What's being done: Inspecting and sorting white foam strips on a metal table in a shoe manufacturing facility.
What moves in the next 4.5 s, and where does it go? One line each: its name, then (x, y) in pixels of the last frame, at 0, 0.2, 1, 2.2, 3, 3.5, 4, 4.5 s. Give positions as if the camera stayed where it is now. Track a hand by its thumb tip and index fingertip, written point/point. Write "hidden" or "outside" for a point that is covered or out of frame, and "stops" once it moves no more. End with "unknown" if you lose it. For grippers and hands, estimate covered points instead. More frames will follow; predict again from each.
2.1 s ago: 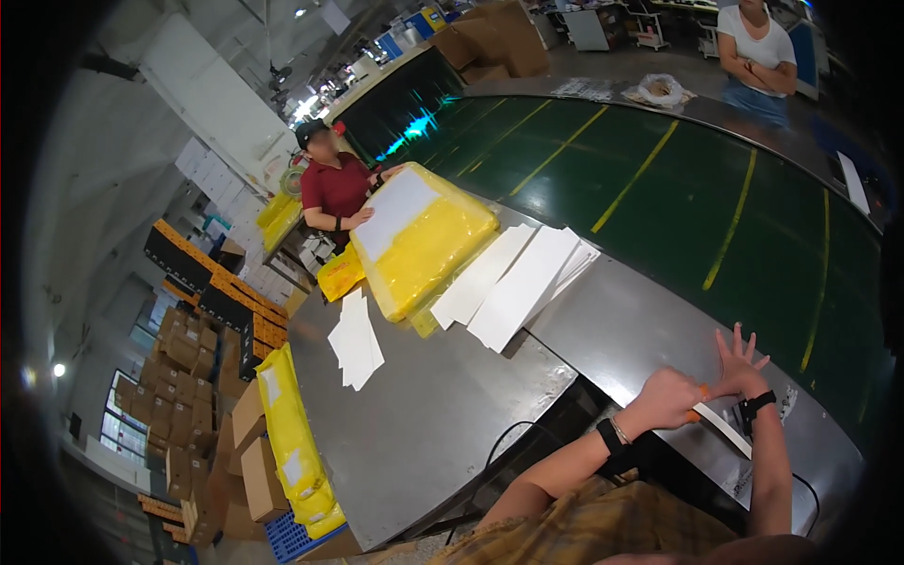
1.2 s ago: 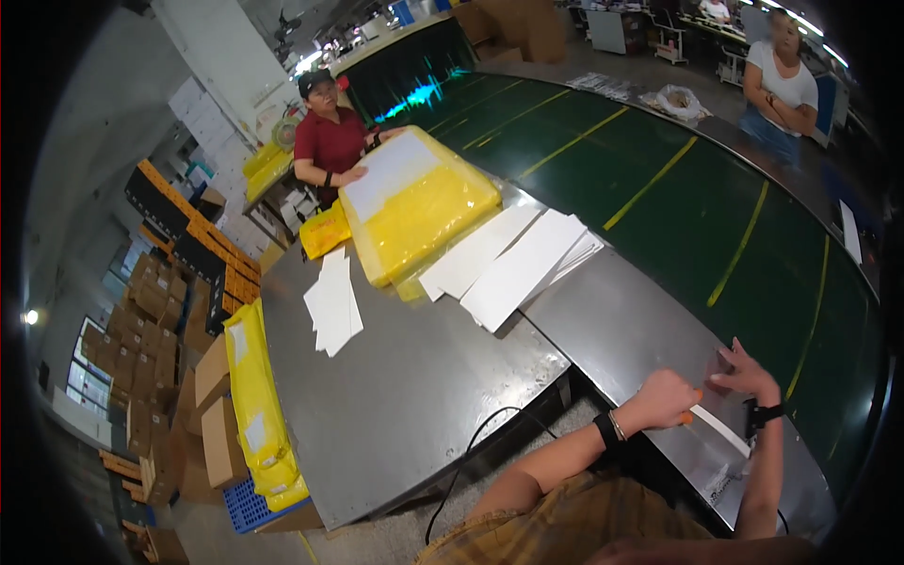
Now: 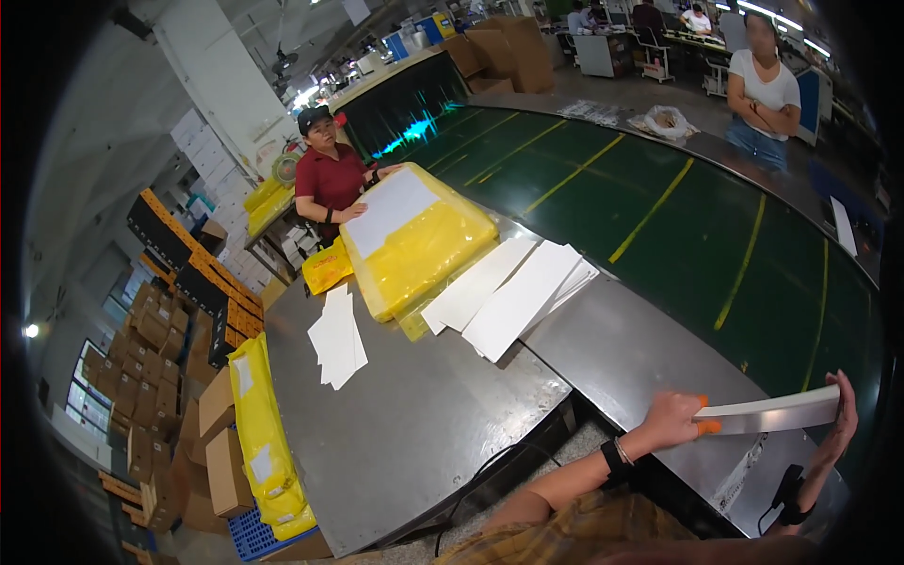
stack of white foam strips: (770, 415) (759, 408) (749, 362) (765, 401) (770, 410) (772, 414) (768, 420) (763, 425)
left hand: (713, 426)/(695, 414) (712, 429)/(696, 416) (737, 381)/(734, 292) (759, 377)/(769, 343) (763, 392)/(775, 356) (764, 394)/(776, 357) (760, 397)/(774, 362) (755, 395)/(771, 370)
right hand: (846, 417)/(841, 374) (813, 396)/(825, 368) (739, 377)/(763, 361) (800, 373)/(802, 349) (801, 399)/(794, 381) (808, 402)/(798, 384) (798, 410)/(788, 390) (785, 413)/(778, 403)

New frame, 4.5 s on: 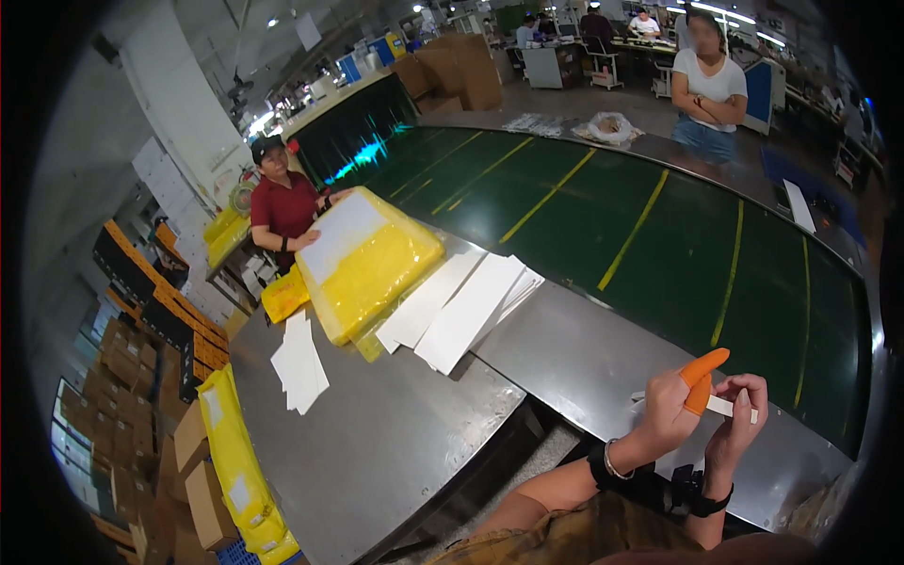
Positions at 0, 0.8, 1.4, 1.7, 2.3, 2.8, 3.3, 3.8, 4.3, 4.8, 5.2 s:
stack of white foam strips: (719, 407) (727, 401) (720, 407) (713, 409) (705, 427) (715, 423) (713, 427) (714, 417) (711, 412) (703, 414) (695, 416)
left hand: (705, 379)/(718, 353) (718, 377)/(720, 344) (710, 394)/(711, 351) (700, 383)/(709, 360) (694, 404)/(706, 382) (703, 405)/(711, 397) (704, 405)/(715, 382) (706, 394)/(719, 367) (696, 389)/(710, 367) (679, 389)/(692, 363) (675, 383)/(688, 354)
right hand: (742, 392)/(733, 384) (759, 387)/(743, 389) (752, 390)/(735, 398) (731, 393)/(728, 408) (729, 409)/(724, 426) (753, 407)/(737, 416) (743, 412)/(732, 420) (740, 411)/(732, 415) (733, 412)/(727, 410) (739, 403)/(725, 403) (729, 409)/(724, 399)

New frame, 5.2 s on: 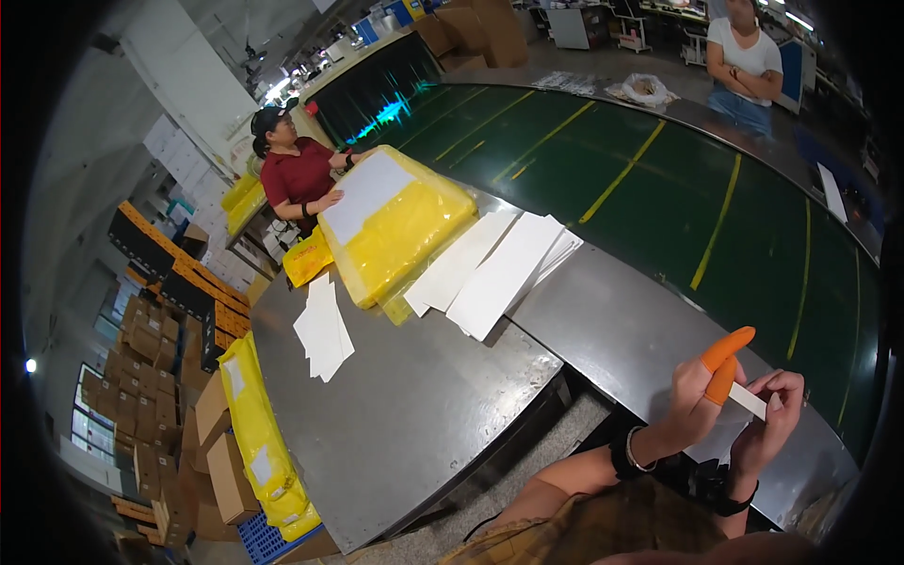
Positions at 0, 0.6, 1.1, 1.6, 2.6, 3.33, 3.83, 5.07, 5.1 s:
stack of white foam strips: (744, 401) (745, 402) (747, 424) (737, 409) (743, 406) (728, 410) (716, 398) (742, 401) (745, 400)
left hand: (730, 364)/(743, 334) (740, 359)/(752, 330) (737, 390)/(749, 363) (721, 377)/(732, 350) (733, 374)/(746, 347) (711, 367)/(725, 341) (697, 352)/(709, 328) (701, 339)/(710, 297) (694, 350)/(703, 310)
right hand: (776, 397)/(770, 385) (776, 407)/(769, 390) (781, 433)/(758, 426) (785, 383)/(753, 401) (762, 404)/(754, 407) (726, 416)/(738, 404) (700, 404)/(714, 392) (745, 410)/(755, 400) (747, 410)/(757, 399)

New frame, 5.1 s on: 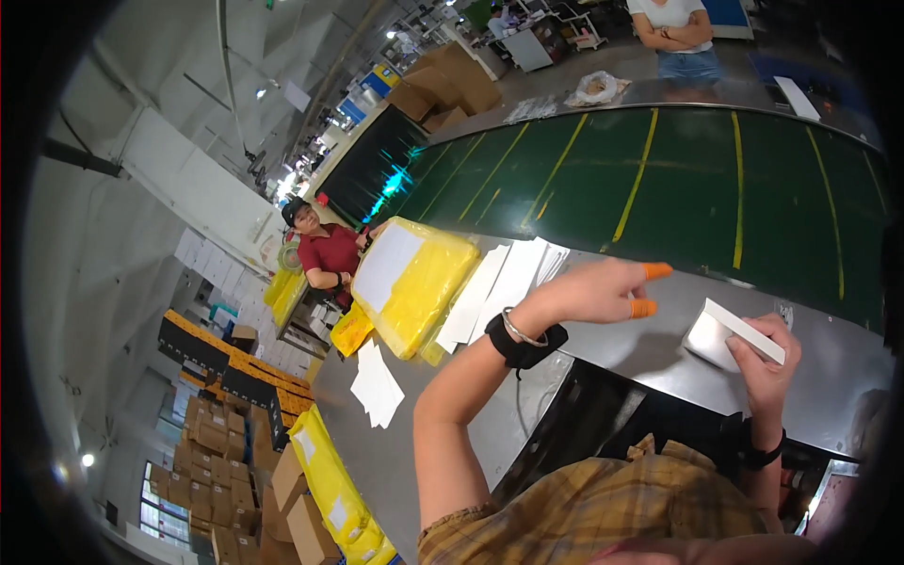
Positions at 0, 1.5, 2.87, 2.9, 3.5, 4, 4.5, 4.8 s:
stack of white foam strips: (727, 335) (709, 332) (753, 333) (754, 332) (752, 332) (717, 334) (717, 333) (707, 324)
left hand: (653, 305)/(660, 269) (657, 342)/(665, 285) (644, 352)/(680, 319) (649, 354)/(683, 321) (676, 369)/(685, 328) (637, 357)/(642, 339) (643, 352)/(647, 337) (633, 347)/(636, 329)
right hand: (733, 344)/(741, 330) (723, 324)/(732, 311) (858, 300)/(850, 275) (858, 300)/(849, 275) (859, 294)/(851, 270) (852, 286)/(844, 260) (817, 290)/(816, 275) (801, 277)/(810, 246)

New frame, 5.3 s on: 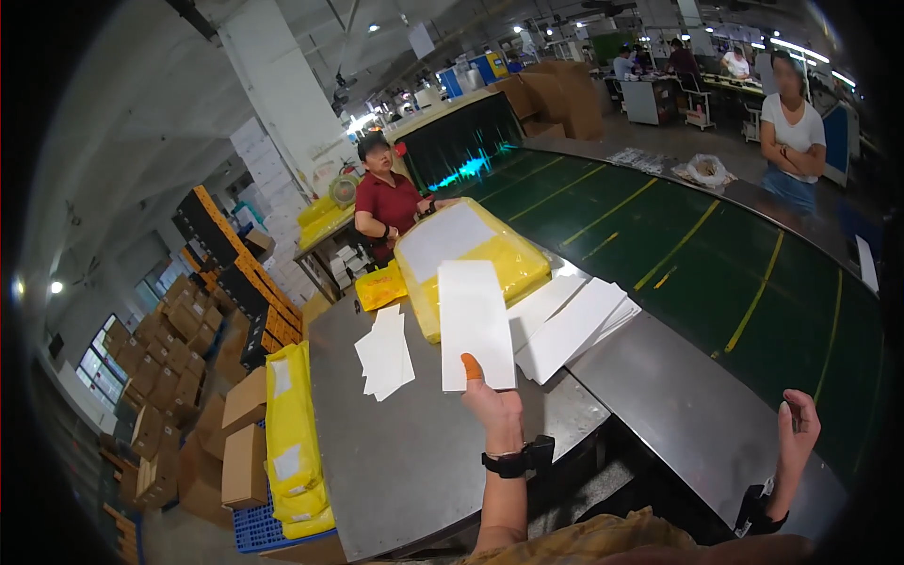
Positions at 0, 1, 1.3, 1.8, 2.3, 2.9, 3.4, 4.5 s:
stack of white foam strips: (475, 323) (691, 302) (749, 203) (683, 363) (703, 359) (732, 436) (737, 461) (729, 467)
left hand: (464, 356)/(473, 339) (644, 322)/(647, 312) (680, 248)/(682, 233) (650, 373)/(656, 368) (658, 378)/(661, 371) (692, 450)/(695, 437) (699, 454)/(703, 443) (698, 413)/(700, 404)
right hand: (785, 409)/(788, 397) (775, 436)/(786, 415) (791, 426)/(803, 397) (797, 423)/(814, 392) (788, 430)/(801, 402) (822, 453)/(832, 448) (807, 467)/(798, 462) (792, 491)/(780, 494)

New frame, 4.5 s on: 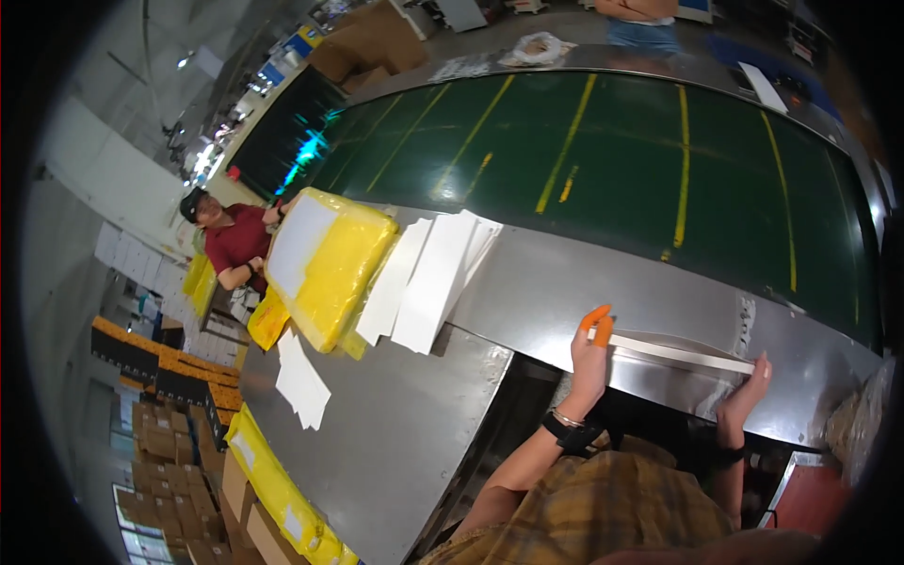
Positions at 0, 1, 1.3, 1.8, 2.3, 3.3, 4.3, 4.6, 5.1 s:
stack of white foam strips: (675, 359) (666, 346) (661, 334) (654, 337) (623, 326) (657, 350) (662, 345) (670, 343) (659, 340)
left hand: (608, 320)/(608, 306) (589, 308)/(589, 294) (582, 299)/(582, 286) (579, 304)/(581, 293) (515, 292)/(525, 285) (569, 314)/(569, 301) (578, 305)/(577, 292) (585, 301)/(592, 294) (575, 304)/(585, 295)
right hand: (765, 355)/(753, 361) (764, 342)/(757, 333) (753, 332)/(748, 323) (739, 335)/(734, 327) (716, 316)/(712, 303) (753, 329)/(743, 341) (743, 325)/(749, 311) (751, 326)/(747, 322) (737, 325)/(727, 325)

